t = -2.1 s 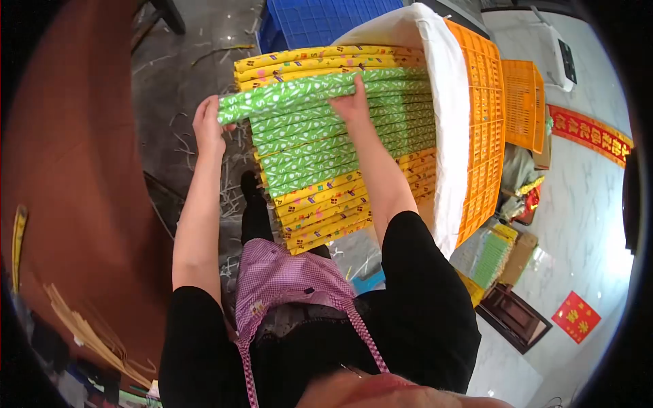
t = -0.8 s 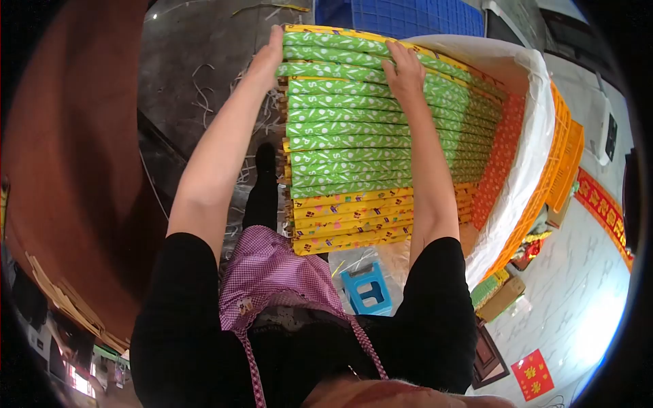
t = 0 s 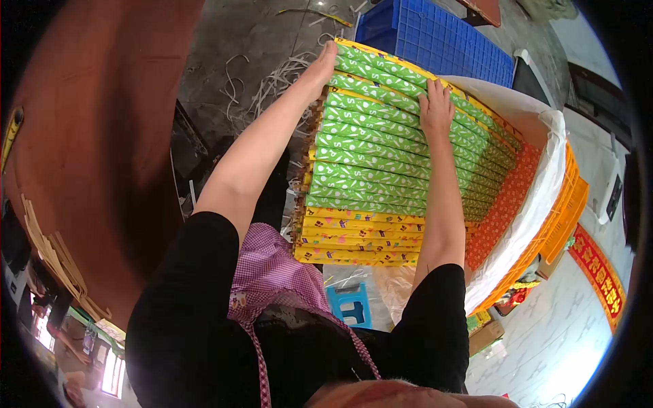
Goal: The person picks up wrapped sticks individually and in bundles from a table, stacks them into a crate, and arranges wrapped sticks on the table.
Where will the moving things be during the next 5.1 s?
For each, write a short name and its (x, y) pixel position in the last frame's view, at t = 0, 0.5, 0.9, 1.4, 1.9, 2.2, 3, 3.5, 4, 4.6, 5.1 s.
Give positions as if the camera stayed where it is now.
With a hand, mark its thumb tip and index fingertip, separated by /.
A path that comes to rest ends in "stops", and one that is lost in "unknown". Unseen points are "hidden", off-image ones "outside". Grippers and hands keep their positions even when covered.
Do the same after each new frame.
left hand: (331, 43)/(334, 51) (261, 162)/(268, 167) (250, 309)/(245, 306) (256, 326)/(256, 321) (237, 330)/(239, 332) (232, 329)/(235, 327) (266, 344)/(267, 338) (272, 344)/(273, 338) (281, 356)/(285, 352) (333, 365)/(335, 361) (324, 363)/(325, 359)
right hand: (424, 96)/(431, 82) (380, 219)/(390, 204) (321, 271)/(322, 259) (336, 293)/(336, 286) (347, 286)/(346, 283) (333, 289)/(331, 284) (321, 265)/(322, 266) (334, 254)/(336, 256) (323, 276)/(328, 277) (273, 342)/(277, 341) (229, 388)/(224, 387)

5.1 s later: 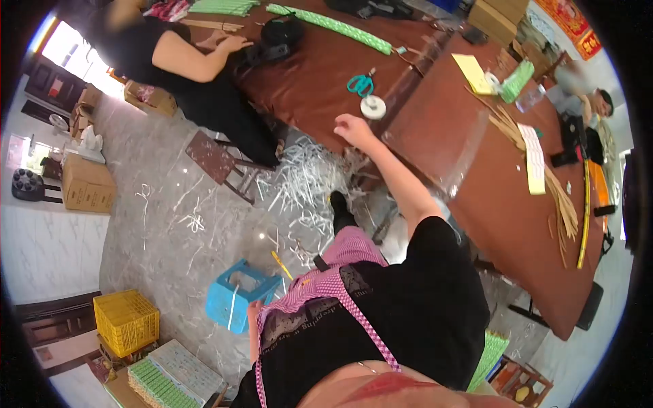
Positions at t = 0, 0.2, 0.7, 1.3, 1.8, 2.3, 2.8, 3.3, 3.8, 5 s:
small bundle of green wrapped sticks: (332, 26) (332, 26) (320, 19) (331, 10) (373, 83) (392, 270) (420, 322) (471, 345) (492, 365) (488, 375)
left hand: (259, 297)/(261, 297) (262, 240)/(263, 241) (275, 213)/(276, 218) (275, 147)/(275, 150) (308, 62)/(326, 30) (367, 186)/(391, 188) (392, 293)/(407, 293) (451, 314)/(465, 308) (493, 335)/(514, 331) (511, 344)/(514, 349)
right hand: (337, 130)/(339, 121) (357, 68)/(361, 59) (367, 45)/(374, 32) (384, 38)/(391, 34) (439, 189)/(454, 168) (390, 380)/(411, 372) outside (477, 344)/(477, 335) (493, 361)/(494, 356) (485, 388)/(484, 384)

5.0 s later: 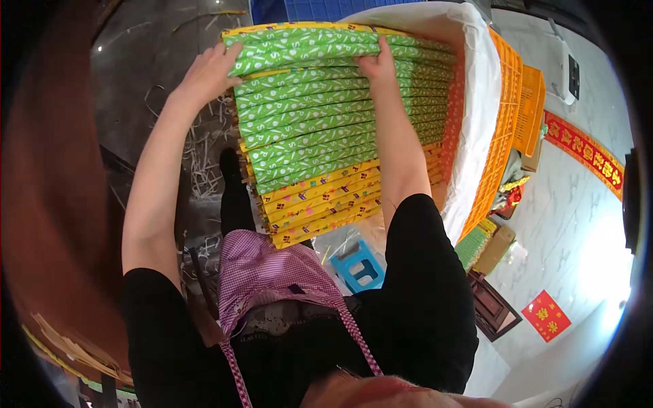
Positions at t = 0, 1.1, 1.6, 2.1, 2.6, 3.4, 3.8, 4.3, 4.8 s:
small bundle of green wrapped sticks: (342, 45) (344, 31) (345, 30) (344, 30) (337, 26) (328, 33) stops
left hand: (234, 77)/(240, 44) (258, 51)/(241, 26) (243, 35)/(242, 22) (245, 37)/(232, 23) (220, 47)/(208, 36) (288, 334)/(286, 330) (300, 344)/(296, 339) (315, 362)/(316, 360) (343, 327)/(341, 327)
right hand: (383, 36)/(369, 32) (344, 167)/(338, 163) (332, 202)/(327, 197) (332, 201)/(327, 197) (329, 207)/(325, 202) (310, 261)/(307, 262) (322, 280)/(325, 275) (312, 341)/(312, 336) (307, 331)/(304, 327)

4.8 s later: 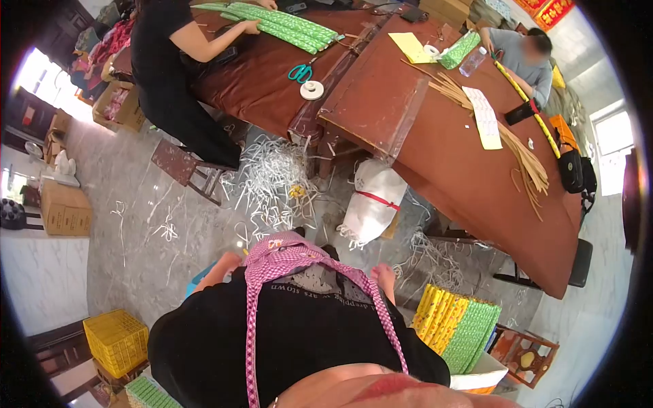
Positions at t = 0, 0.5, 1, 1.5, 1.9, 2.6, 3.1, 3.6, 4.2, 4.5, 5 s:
large bundle of green wrapped sticks: (273, 23) (273, 23) (273, 23) (273, 23) (273, 23) (280, 36) (266, 55) (280, 69) (304, 133) (312, 187) (362, 225)
left hand: (237, 262)/(236, 260) (236, 240)/(237, 235) (203, 185)/(205, 189) (216, 184)/(215, 190) (228, 118)/(229, 120) (241, 8)/outside (244, 2)/(263, 2) (246, 9)/(265, 12) (267, 105)/(280, 114) (282, 218)/(291, 215) (390, 266)/(384, 261)
right hand: (380, 265)/(378, 264) (368, 293)/(371, 296) (325, 218)/(326, 218) (332, 196)/(331, 194) (316, 173)/(317, 172) (236, 50)/(254, 45) (243, 23)/(254, 23) (249, 20)/(259, 19) (274, 145)/(278, 127) (298, 256)/(296, 225) (391, 297)/(388, 270)

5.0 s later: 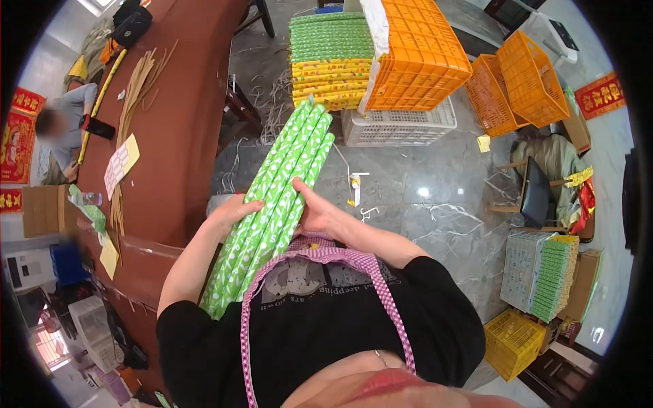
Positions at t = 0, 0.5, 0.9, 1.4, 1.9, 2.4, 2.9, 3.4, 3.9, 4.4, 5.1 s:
large bundle of green wrapped sticks: (272, 207) (289, 106) (311, 62) (335, 46) (355, 54) (353, 58) (339, 40) (341, 41) (343, 43) (341, 43) (330, 44)
left hand: (263, 203)/(268, 203) (296, 77)/(295, 90) (330, 34)/(323, 45) (348, 21)/(344, 28) (369, 27)/(367, 29) (357, 19)/(354, 19) (276, 30)/(278, 38) (287, 23)/(288, 31) (280, 29)/(280, 36) (283, 29)/(283, 37) (285, 27)/(282, 32)
right hand: (295, 180)/(275, 193) (322, 72)/(300, 81) (349, 38)/(329, 41) (364, 25)/(352, 29) (380, 28)/(375, 33) (387, 44)/(385, 49) (348, 21)/(358, 17) (343, 24)/(350, 21) (351, 22)/(359, 20) (347, 11)/(353, 7) (334, 16)/(336, 12)

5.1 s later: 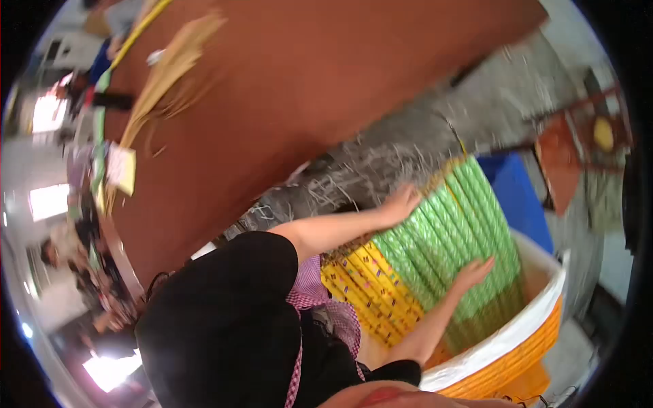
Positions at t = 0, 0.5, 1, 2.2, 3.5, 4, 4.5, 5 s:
left hand: (419, 196)/(415, 185) (237, 291)/(237, 286) (214, 323)/(218, 321) (257, 376)/(260, 375) (204, 358)/(207, 358) (190, 339)/(193, 339) (124, 313)/(126, 308) (114, 305)/(116, 301)
right hand: (481, 259)/(494, 255) (354, 276)/(356, 267) (329, 305)/(332, 303) (253, 319)/(257, 320) (212, 327)/(216, 328) (151, 316)/(153, 314) (122, 309)/(124, 306) (112, 307)/(113, 305)

